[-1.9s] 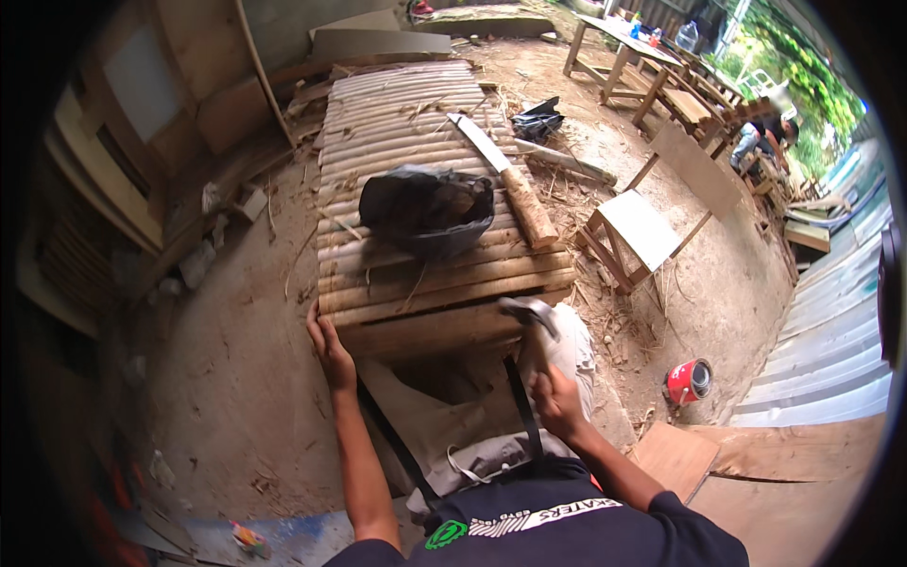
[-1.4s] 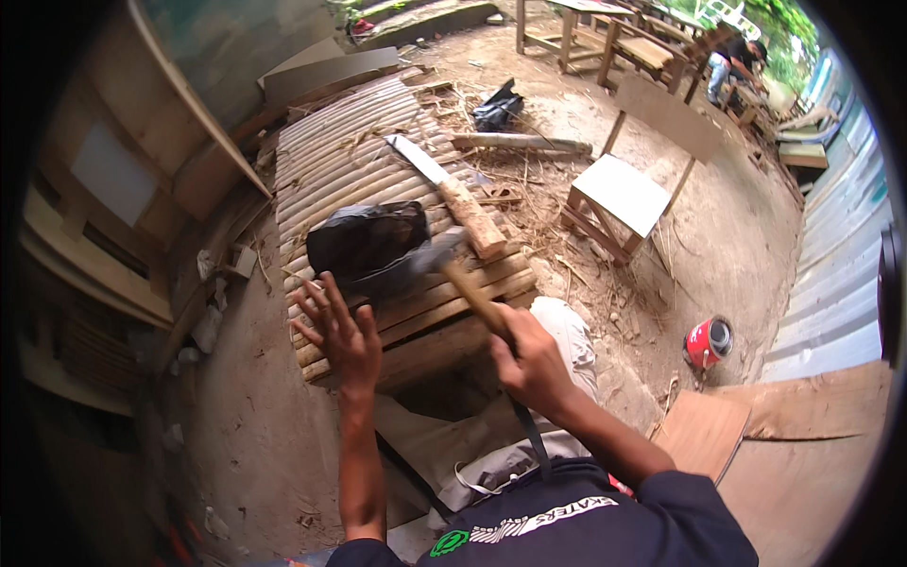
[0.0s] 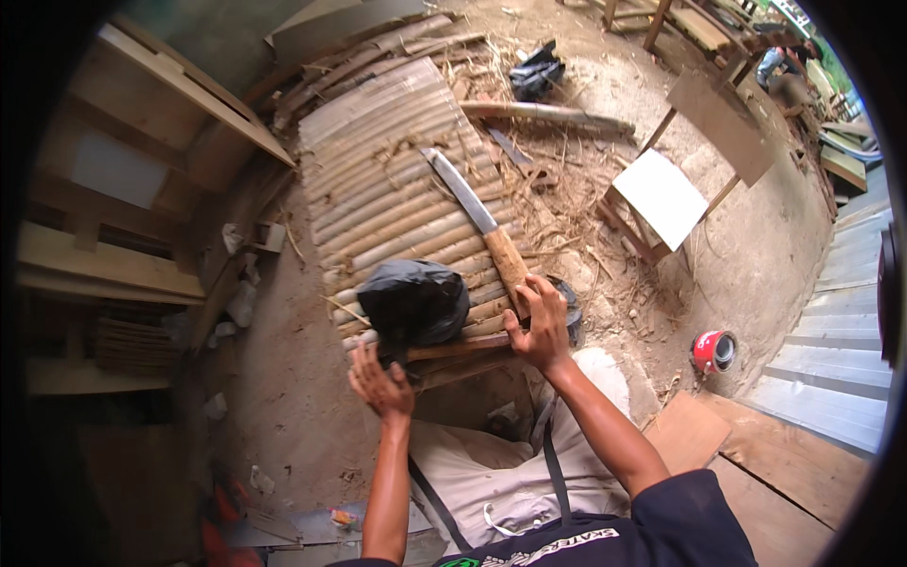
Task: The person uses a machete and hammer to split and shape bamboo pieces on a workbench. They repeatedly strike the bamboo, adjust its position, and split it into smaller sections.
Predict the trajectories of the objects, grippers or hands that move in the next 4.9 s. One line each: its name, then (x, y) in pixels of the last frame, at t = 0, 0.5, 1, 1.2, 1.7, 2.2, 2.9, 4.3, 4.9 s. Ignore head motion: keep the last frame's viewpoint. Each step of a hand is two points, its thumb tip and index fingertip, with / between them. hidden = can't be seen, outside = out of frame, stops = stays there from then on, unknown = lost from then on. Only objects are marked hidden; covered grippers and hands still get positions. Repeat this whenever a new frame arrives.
thick bamboo pole: (546, 115) (546, 115) (546, 115) (546, 115) (546, 115) (546, 115) (546, 115) (498, 121) (515, 129)
left hand: (395, 361)/(371, 343) (445, 458)/(433, 443) (459, 307)/(472, 315) (596, 240)/(592, 244) (603, 126)/(609, 139) (465, 25)/(476, 38) (482, 67)/(487, 76) (593, 135)/(598, 141) (583, 129)/(588, 134)
right hand: (508, 313)/(522, 283) (640, 408)/(682, 346) (735, 292)/(725, 274) (761, 246)/(753, 246) (737, 196)/(731, 204) (643, 26)/(646, 36) outside (532, 126)/(524, 112) (555, 131)/(542, 120)

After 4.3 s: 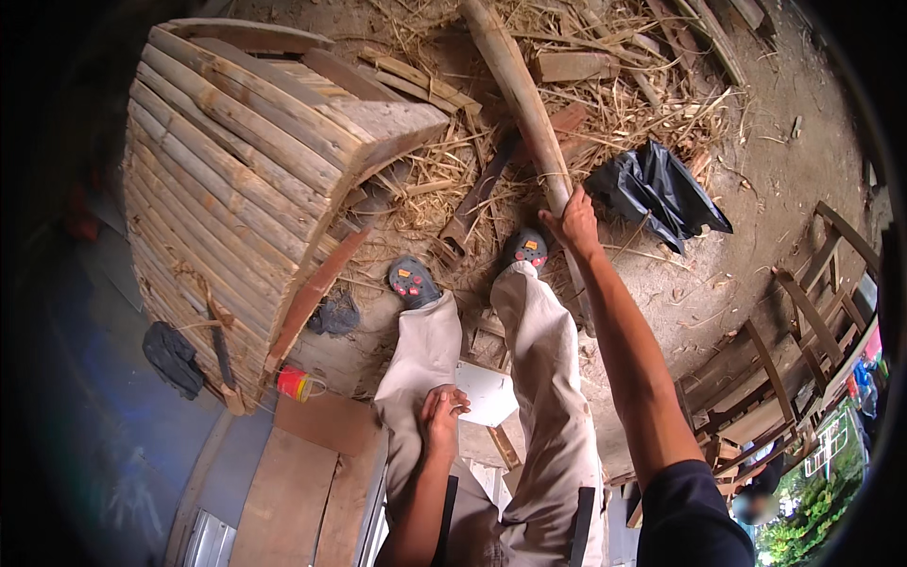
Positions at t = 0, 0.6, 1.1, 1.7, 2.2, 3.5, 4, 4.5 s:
thick bamboo pole: (544, 149) (547, 172) (570, 265) hidden hidden hidden hidden hidden
left hand: (443, 390)/(452, 384) (450, 379)/(463, 370) outside/(251, 474) unknown
right hand: (542, 214)/(577, 187) (553, 242)/(572, 215) (579, 417)/(628, 386) unknown

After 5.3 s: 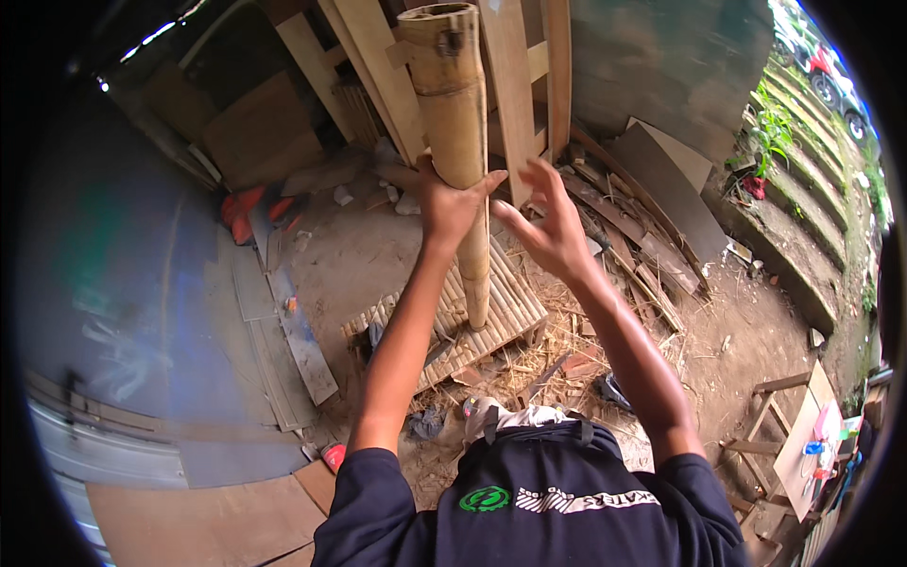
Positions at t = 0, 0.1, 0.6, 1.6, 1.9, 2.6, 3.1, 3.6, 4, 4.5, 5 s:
wooden-handled machete: (437, 352) (437, 352) (437, 352) (437, 352) (437, 352) (437, 352) (437, 352) (437, 352) (422, 370) (441, 368) (446, 247)
thick bamboo pole: (465, 191) (481, 181) (425, 184) (384, 177) (389, 162) (355, 200) (324, 237) (291, 278) (291, 309) (283, 263) (316, 186)
left hand: (499, 174)/(462, 150) (511, 188)/(476, 147) (414, 163)/(407, 116) (394, 147)/(375, 136) (382, 126)/(372, 122) (336, 154)/(317, 157) (292, 201)/(273, 206) (264, 274)/(257, 273) (244, 312)/(246, 302) (269, 259)/(264, 255) (304, 161)/(302, 152)
right hand: (499, 217)/(528, 177) (466, 178)/(511, 124) (412, 140)/(429, 113) (425, 143)/(427, 143) (466, 173)/(464, 174) (495, 321)/(497, 328) (497, 364)/(506, 374) (427, 381)/(430, 389) (409, 380)/(436, 391) (446, 377)/(443, 386) (444, 279)/(450, 286)

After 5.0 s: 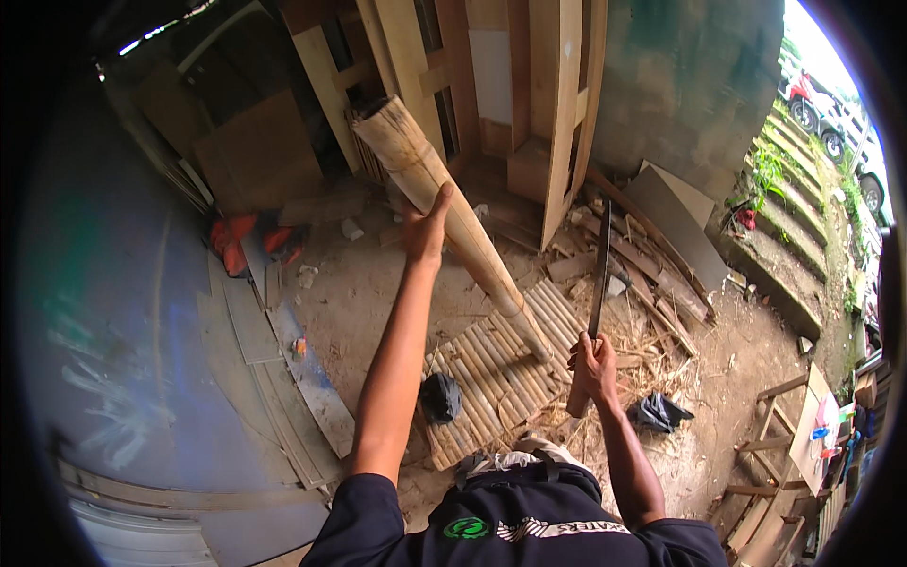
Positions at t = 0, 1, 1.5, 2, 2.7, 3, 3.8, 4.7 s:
wooden-handled machete: (597, 305) (564, 462) (457, 476) (369, 446) (323, 423) (345, 434) stops
thick bamboo pole: (458, 227) (352, 339) (234, 428) (269, 434) (335, 430) (376, 436) (375, 434) (336, 423)
left hand: (457, 194)/(429, 180) (345, 320)/(342, 253) (229, 441)/(241, 384) (276, 445)/(267, 401) (352, 439)/(335, 414) (387, 450)/(374, 429) (385, 456)/(377, 428) (348, 433)/(336, 406)
right hand: (582, 335)/(580, 340) (539, 468)/(541, 462) (448, 490)/(461, 486) (368, 481)/(385, 471) (337, 470)/(348, 455) (368, 483)/(380, 468) (359, 474)/(373, 467) (351, 461)/(367, 455)

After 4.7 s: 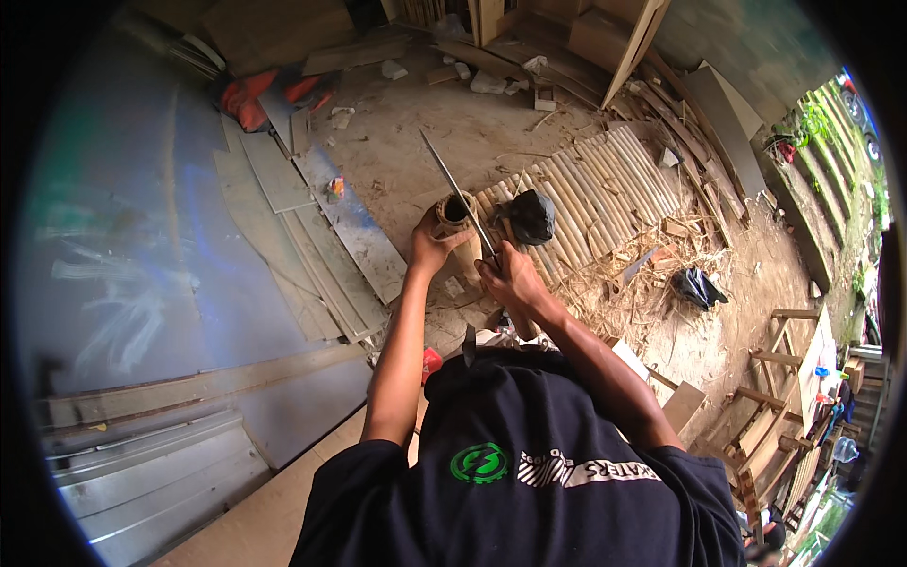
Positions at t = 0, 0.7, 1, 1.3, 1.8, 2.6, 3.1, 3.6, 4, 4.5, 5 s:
wooden-handled machete: (478, 227) (479, 228) (482, 230) (485, 228) (534, 208) (541, 206) (509, 219) (486, 233) (483, 232) (483, 239) (483, 241)
thick bamboo pole: (455, 223) (470, 231) (472, 239) (473, 244) (472, 230) (472, 220) (477, 246) stops
left hand: (472, 233)/(454, 203) (485, 244)/(465, 212) (485, 249)/(468, 217) (481, 253)/(469, 209) (497, 206)/(471, 181) (486, 188)/(457, 172) (475, 249)/(482, 207) (476, 269)/(482, 226) (492, 272)/(479, 231) stops
right hand: (481, 266)/(496, 259) (488, 270)/(503, 261) (489, 273)/(504, 272) (495, 271)/(509, 272) (525, 244)/(533, 240) (534, 247)/(542, 249) (517, 258)/(528, 252) (501, 282)/(510, 276) (499, 277)/(509, 270) (499, 284)/(513, 276) (501, 286)/(513, 278)

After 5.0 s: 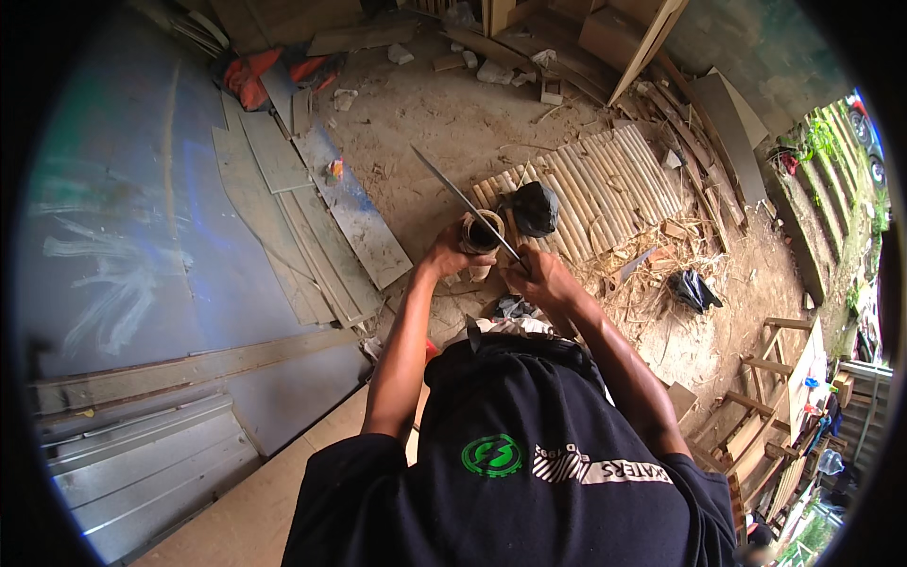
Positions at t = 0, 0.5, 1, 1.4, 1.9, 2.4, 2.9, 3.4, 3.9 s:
wooden-handled machete: (490, 230) (489, 231) (483, 235) (485, 229) (493, 222) (496, 280) (500, 261) (570, 177) hidden
thick bamboo pole: (482, 241) (484, 241) (484, 243) (485, 238) (487, 236) (488, 269) (489, 256) (541, 173) (694, 128)
left hand: (496, 263)/(488, 220) (503, 262)/(487, 215) (502, 262)/(490, 224) (501, 257)/(487, 221) (448, 242)/(438, 231) (450, 205)/(446, 210) (464, 237)/(451, 248) (489, 114)/(442, 140) unknown
right hand: (506, 276)/(518, 269) (510, 275)/(519, 266) (512, 277)/(519, 269) (508, 273)/(517, 266) (519, 264)/(534, 264) (517, 289)/(533, 286) (531, 276)/(537, 266) (624, 209)/(639, 202) unknown

